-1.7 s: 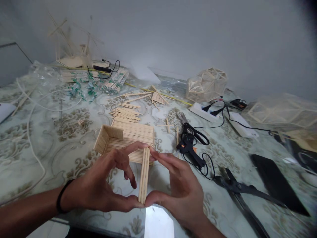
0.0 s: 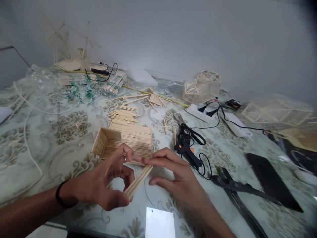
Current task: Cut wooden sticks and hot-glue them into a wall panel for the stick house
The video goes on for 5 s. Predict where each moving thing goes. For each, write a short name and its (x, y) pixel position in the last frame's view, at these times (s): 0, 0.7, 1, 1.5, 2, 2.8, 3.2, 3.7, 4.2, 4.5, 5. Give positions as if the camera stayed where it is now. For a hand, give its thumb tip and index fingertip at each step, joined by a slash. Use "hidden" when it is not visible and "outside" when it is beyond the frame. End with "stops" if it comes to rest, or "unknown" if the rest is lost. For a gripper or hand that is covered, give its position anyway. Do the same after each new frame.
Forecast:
small panel of glued wooden sticks: (139, 182) (133, 219) (132, 220) (132, 222) (134, 220) (136, 223) (143, 182) (144, 179) (144, 180) (138, 178) (134, 179)
right hand: (147, 179)/(143, 163) (147, 205)/(140, 200) (147, 207)/(141, 202) (142, 227)/(131, 202) (136, 230)/(131, 207) (131, 228)/(129, 224) (142, 199)/(144, 157) (138, 203)/(145, 153) (135, 204)/(145, 154) (164, 168)/(161, 146) (186, 152)/(190, 144)

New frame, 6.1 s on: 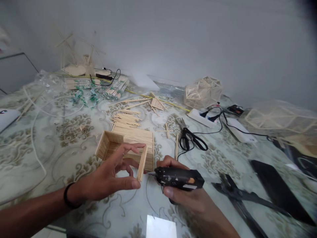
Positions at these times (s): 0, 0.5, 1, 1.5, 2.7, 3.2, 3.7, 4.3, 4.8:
small panel of glued wooden sticks: (142, 164) (141, 162) (142, 163) (142, 165) (143, 172) (144, 174) (145, 177) (146, 176) (139, 181)
black hot glue gun: (178, 179) (173, 184) (173, 182) (173, 178) (178, 174) (178, 171) (179, 169) (177, 164) (181, 146)
left hand: (140, 185)/(141, 154) (141, 188)/(138, 156) (141, 189)/(138, 157) (141, 192)/(139, 157) (139, 207)/(140, 161) (140, 210)/(141, 164) (142, 216)/(143, 167) (142, 212)/(143, 169) (141, 211)/(140, 170)
right hand: (163, 190)/(164, 178) (157, 202)/(161, 184) (156, 196)/(161, 187) (154, 188)/(147, 170) (158, 177)/(155, 167) (158, 173)/(157, 171) (160, 169)/(157, 168) (160, 161)/(164, 167) (181, 143)/(182, 142)

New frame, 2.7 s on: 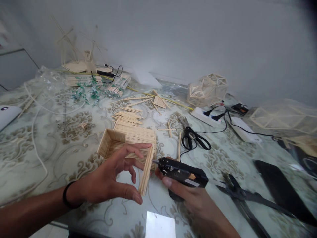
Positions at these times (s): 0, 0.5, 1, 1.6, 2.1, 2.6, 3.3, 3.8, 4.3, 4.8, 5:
small panel of glued wooden sticks: (146, 171) (147, 173) (148, 176) (149, 175) (142, 180) (142, 174) (143, 179) (144, 184) (144, 181) (143, 169) (144, 167)
black hot glue gun: (182, 174) (183, 171) (184, 169) (180, 164) (184, 145) (182, 142) stops
single wooden stick: hidden hidden hidden hidden hidden (136, 120) (156, 121) (173, 161) (159, 171) (157, 175) (157, 174)
left hand: (142, 207)/(143, 160) (143, 210)/(143, 163) (144, 216)/(146, 166) (145, 212)/(146, 168) (143, 211)/(143, 169) (142, 197)/(143, 159) (138, 202)/(144, 170) (138, 206)/(148, 174) (135, 199)/(147, 173) (141, 188)/(145, 164) (142, 184)/(144, 161)
right hand: (161, 176)/(157, 166) (161, 172)/(159, 170) (163, 168)/(159, 167) (162, 160)/(166, 166) (183, 141)/(185, 141) (135, 122)/(137, 117) (157, 119)/(155, 114) (176, 152)/(171, 159) (163, 171)/(159, 153) (159, 189)/(151, 155) (158, 186)/(152, 156)

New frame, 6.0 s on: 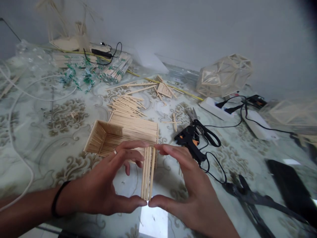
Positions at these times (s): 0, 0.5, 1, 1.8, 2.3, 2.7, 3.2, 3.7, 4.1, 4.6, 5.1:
small panel of glued wooden sticks: (147, 173) (148, 175) (147, 178) (145, 179) (147, 180) (141, 196) (142, 194) (143, 194) (144, 192) stops
single wooden stick: (152, 174) (152, 176) (151, 178) (148, 179) hidden hidden hidden hidden hidden hidden hidden
left hand: (144, 201)/(143, 169) (145, 208)/(145, 170) (145, 212)/(146, 169) (141, 212)/(146, 167) (141, 206)/(150, 168) (131, 214)/(155, 180) (135, 208)/(155, 180) (143, 208)/(157, 177) (146, 211)/(154, 175) (142, 214)/(152, 168) (147, 204)/(150, 180)
right hand: (145, 200)/(160, 148) (146, 205)/(163, 149) (145, 208)/(160, 150) (143, 207)/(156, 150) (150, 195)/(154, 154) (187, 207)/(184, 178) (145, 210)/(150, 175) (142, 209)/(148, 174) (143, 209)/(150, 175) (140, 210)/(150, 175) (138, 211)/(149, 176)

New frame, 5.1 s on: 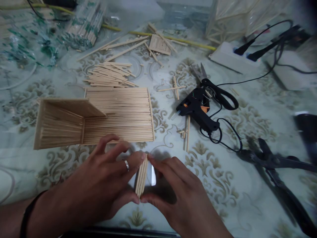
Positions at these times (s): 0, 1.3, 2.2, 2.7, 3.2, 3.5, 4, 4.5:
left hand: (145, 190)/(145, 164) (139, 187)/(146, 171) (139, 180)/(149, 168) (132, 180)/(149, 167) (135, 183)/(150, 166) (131, 185)/(154, 164) (129, 182)/(149, 156) (131, 188)/(146, 161)
right hand: (139, 194)/(145, 159) (145, 190)/(146, 164) (164, 162)/(160, 169) (156, 156)/(154, 156) (169, 148)/(174, 149) (226, 119)/(223, 126) (214, 114)/(216, 142) (187, 131)/(193, 138)

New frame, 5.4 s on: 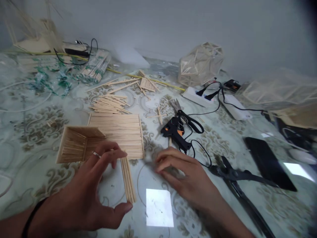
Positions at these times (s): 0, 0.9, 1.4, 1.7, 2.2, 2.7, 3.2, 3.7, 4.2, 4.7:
small panel of glued wooden sticks: (128, 178) (129, 179) (127, 171) (125, 167) (127, 164) (127, 164) (127, 167) (129, 170) (130, 173) (131, 175)
black hot glue gun: (174, 130) (183, 123) (183, 152) (175, 177) (171, 183) (173, 184) (172, 181) (171, 175) (171, 173) (171, 168)
left hand: (121, 193)/(124, 156) (121, 197)/(126, 164) (124, 191)/(123, 159) (125, 198)/(115, 173) (126, 194)/(120, 167) (127, 194)/(119, 167) (128, 198)/(119, 168) (129, 203)/(120, 168) (130, 209)/(121, 170) (130, 214)/(121, 172)
right hand: (158, 164)/(158, 173) (185, 128)/(185, 127) (171, 155)/(166, 166) (159, 205)/(155, 185) (152, 213)/(150, 188) (156, 208)/(146, 176) (156, 200)/(146, 169) (153, 195)/(147, 165) (151, 188)/(146, 162) (151, 181)/(148, 159)

